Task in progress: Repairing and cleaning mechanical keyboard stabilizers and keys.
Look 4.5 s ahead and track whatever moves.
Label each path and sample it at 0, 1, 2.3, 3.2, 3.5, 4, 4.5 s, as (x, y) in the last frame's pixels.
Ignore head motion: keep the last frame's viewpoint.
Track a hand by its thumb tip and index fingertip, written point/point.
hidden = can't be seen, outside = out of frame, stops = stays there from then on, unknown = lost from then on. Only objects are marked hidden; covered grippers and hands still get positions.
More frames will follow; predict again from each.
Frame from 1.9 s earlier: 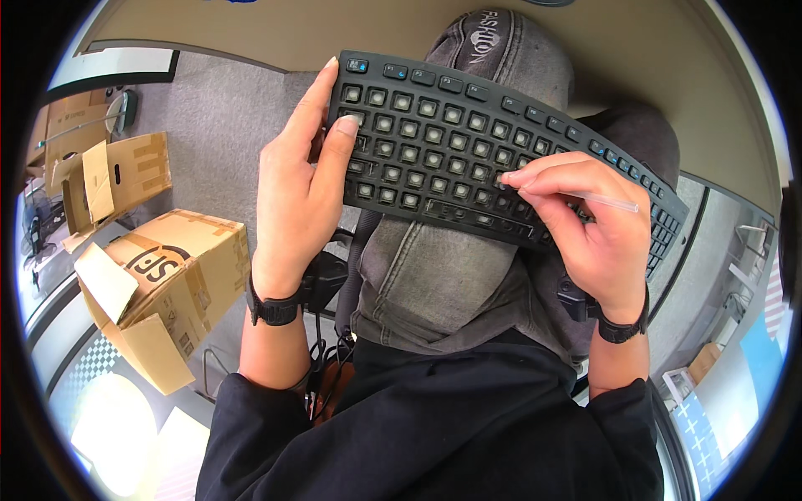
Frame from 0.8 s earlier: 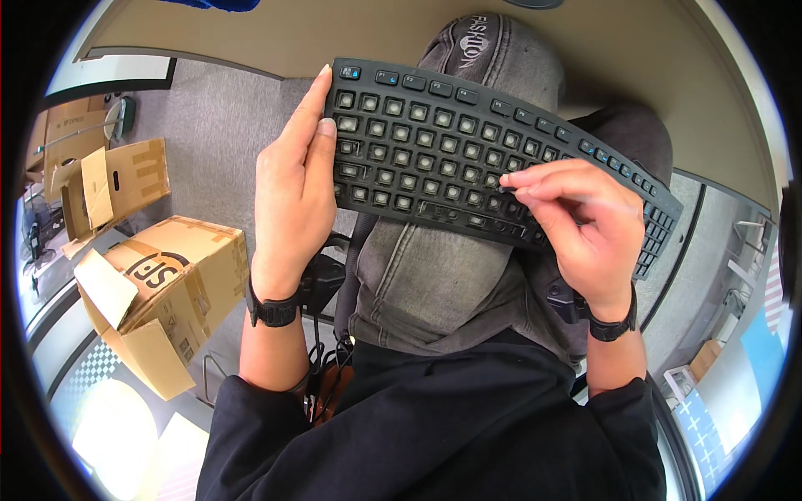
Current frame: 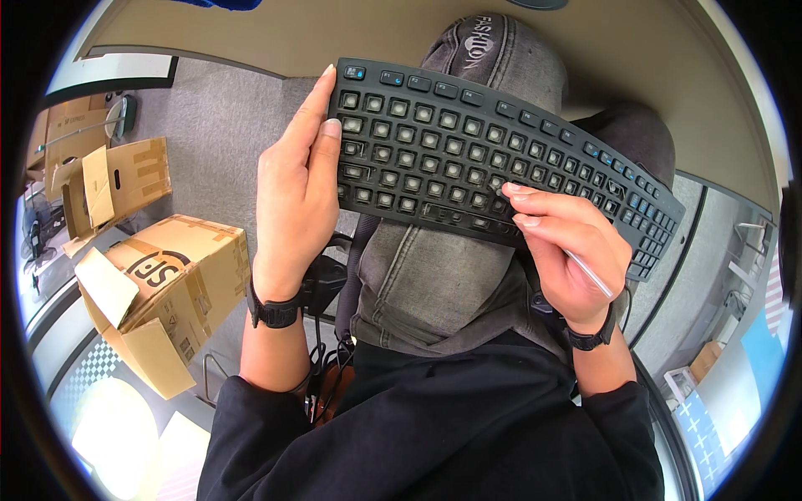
thin brush with clear handle: (553, 238) (575, 224) (578, 204) (562, 189) (552, 195) (534, 160) (547, 179)
left hand: (331, 125)/(331, 74) (331, 124)/(331, 74) (475, 248)/(470, 202) (321, 126)/(300, 87) (368, 146)/(347, 91) stops
right hand: (518, 220)/(525, 217) (533, 208)/(539, 203) (556, 207)/(562, 197) (525, 191)/(537, 148) (513, 183)/(513, 167) (500, 166)/(494, 155) (513, 183)/(509, 174)

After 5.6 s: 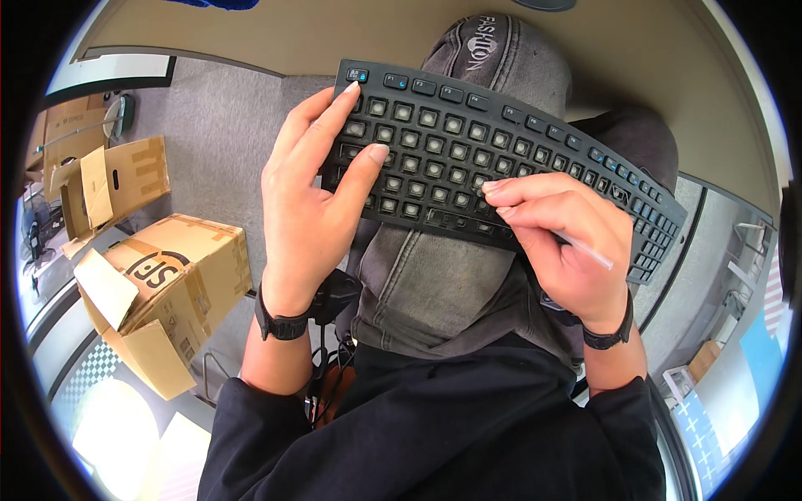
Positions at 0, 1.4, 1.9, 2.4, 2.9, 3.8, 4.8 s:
thin brush with clear handle: (549, 229) (600, 225) (575, 213) (586, 241) (578, 282) (584, 235) (600, 196)
left hand: (373, 152)/(351, 93) (363, 153)/(349, 97) (362, 154)/(348, 97) (429, 215)/(428, 155) (479, 262)/(474, 239) (222, 132)/(246, 131) (325, 142)/(321, 105)
right hand: (510, 214)/(516, 213) (557, 211)/(580, 198) (535, 199)/(550, 191) (548, 239)/(575, 232) (534, 285)/(563, 274) (542, 206)/(559, 194) (561, 193)/(571, 183)

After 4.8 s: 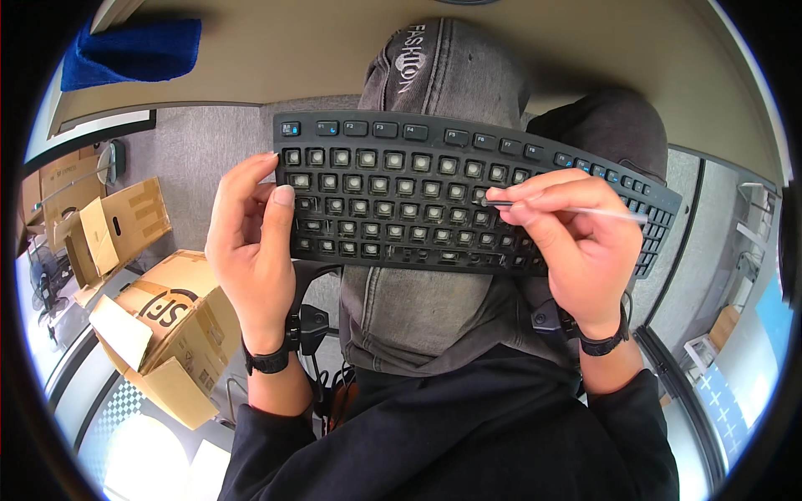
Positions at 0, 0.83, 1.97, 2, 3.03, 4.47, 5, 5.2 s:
thin brush with clear handle: (564, 208) (613, 258) (567, 274) (566, 273) (565, 254) (593, 227) (585, 228) (583, 225)
left hand: (280, 193)/(268, 159) (316, 246)/(311, 253) (266, 189)/(263, 156) (267, 189)/(264, 157) (270, 188)/(267, 154) (277, 189)/(272, 156) stops
right hand: (521, 209)/(527, 199) (576, 260)/(607, 244) (526, 252)/(535, 247) (527, 250)/(537, 245) (523, 228)/(531, 222) (550, 222)/(568, 215) (544, 213)/(557, 208) (542, 212)/(555, 207)

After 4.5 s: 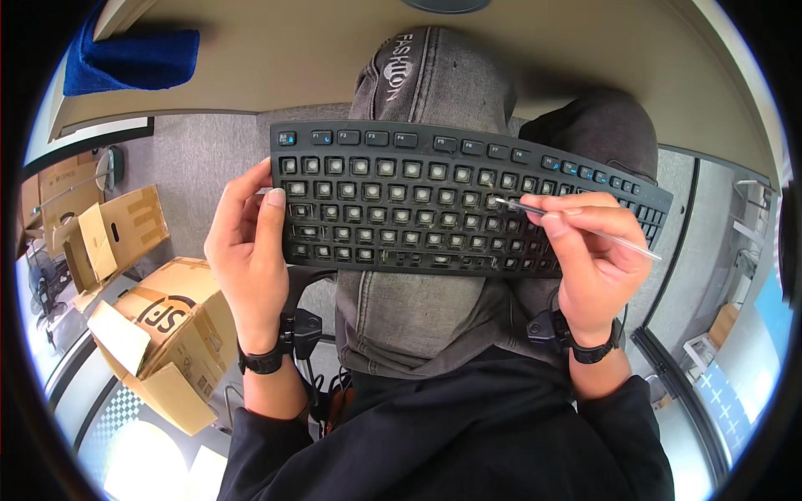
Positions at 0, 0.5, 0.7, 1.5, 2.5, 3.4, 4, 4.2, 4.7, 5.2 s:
black keyboard with keycaps removed: (480, 202) (481, 201) (480, 201) (480, 199) (480, 199) (457, 194) (466, 193) (473, 199) (500, 195) (561, 171)
thin brush with clear handle: (581, 225) (574, 227) (572, 224) (566, 251) (594, 232) (530, 223) (659, 233) (716, 208) (727, 244) (733, 281)
left hand: (272, 193)/(268, 162) (274, 193)/(269, 162) (273, 193)/(269, 161) (441, 287)/(435, 234) (186, 201)/(196, 191) (275, 199)/(303, 189) (274, 193)/(300, 178) (275, 192)/(290, 165) (233, 187)/(250, 154) (161, 165)/(241, 126)
right hand: (539, 223)/(556, 215) (532, 213)/(544, 208) (531, 212)/(543, 207) (538, 261)/(566, 245) (563, 239)/(589, 226) (491, 234)/(512, 212) (694, 259)/(665, 188) (720, 224)/(712, 195) (703, 223)/(700, 194) (731, 234)/(739, 209)

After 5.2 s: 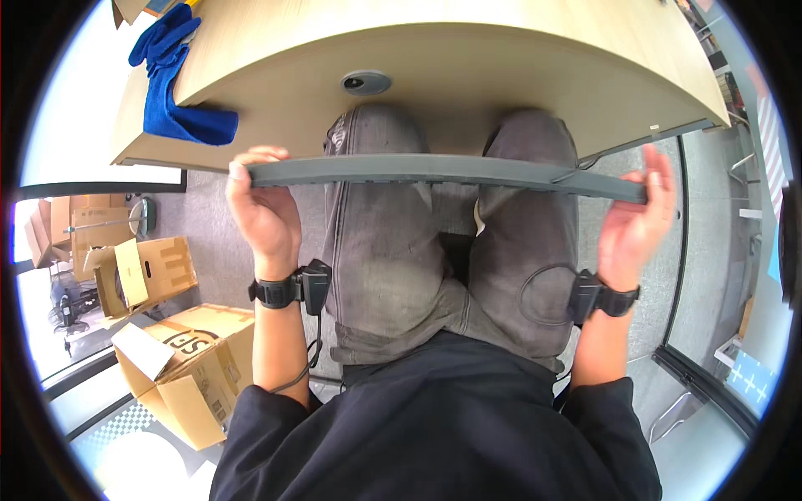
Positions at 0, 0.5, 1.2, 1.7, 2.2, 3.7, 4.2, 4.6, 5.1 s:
black keyboard with keycaps removed: (451, 173) (461, 193) (458, 191) (460, 183) (454, 165) (437, 215) stops
thin brush with clear handle: (681, 221) (699, 255) hidden hidden hidden (555, 203) (541, 202) (536, 179) (531, 187)
left hand: (221, 181)/(262, 167) (199, 193)/(241, 171) (216, 201)/(270, 170) (247, 182)/(292, 170) (205, 163)/(249, 137) (306, 203)/(276, 172) stops
right hand: (662, 181)/(664, 154) (689, 204)/(699, 177) (660, 194)/(669, 172) (647, 183)/(655, 167) (677, 185)/(673, 162) (538, 199)/(531, 192) (524, 201)/(523, 195) (530, 176)/(519, 179) (508, 183)/(509, 182)

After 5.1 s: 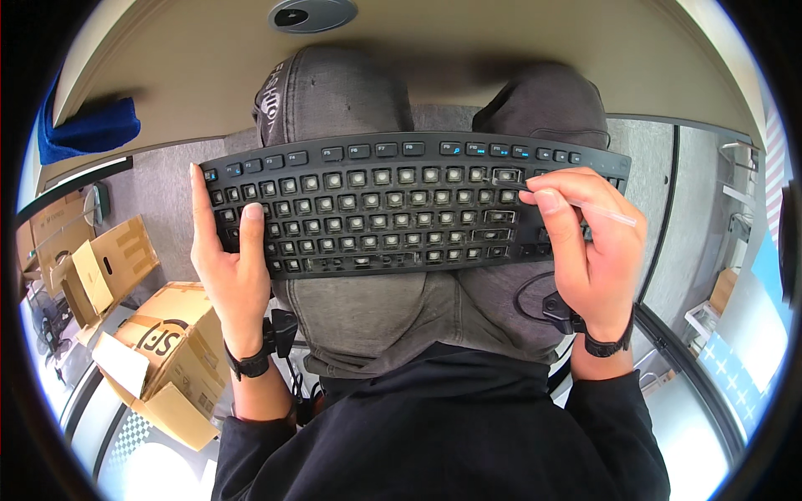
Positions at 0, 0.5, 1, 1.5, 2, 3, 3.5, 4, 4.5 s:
thin brush with clear handle: (573, 202) (538, 132) (542, 289) (556, 279) (531, 213) (516, 224) (534, 208) (541, 199) (547, 201)
left hand: (249, 204)/(196, 164) (251, 206)/(196, 165) (355, 326)/(330, 264) (360, 321)/(354, 318) (167, 233)/(178, 232) (194, 222)/(205, 220) (196, 222)/(208, 233) stops
right hand: (540, 189)/(540, 186) (521, 135)/(515, 149) (551, 278)/(525, 270) (545, 281)/(531, 270) (498, 202)/(502, 187) (487, 211)/(492, 201) (501, 198)/(505, 190) (513, 190)/(514, 184) (518, 194)/(512, 187)

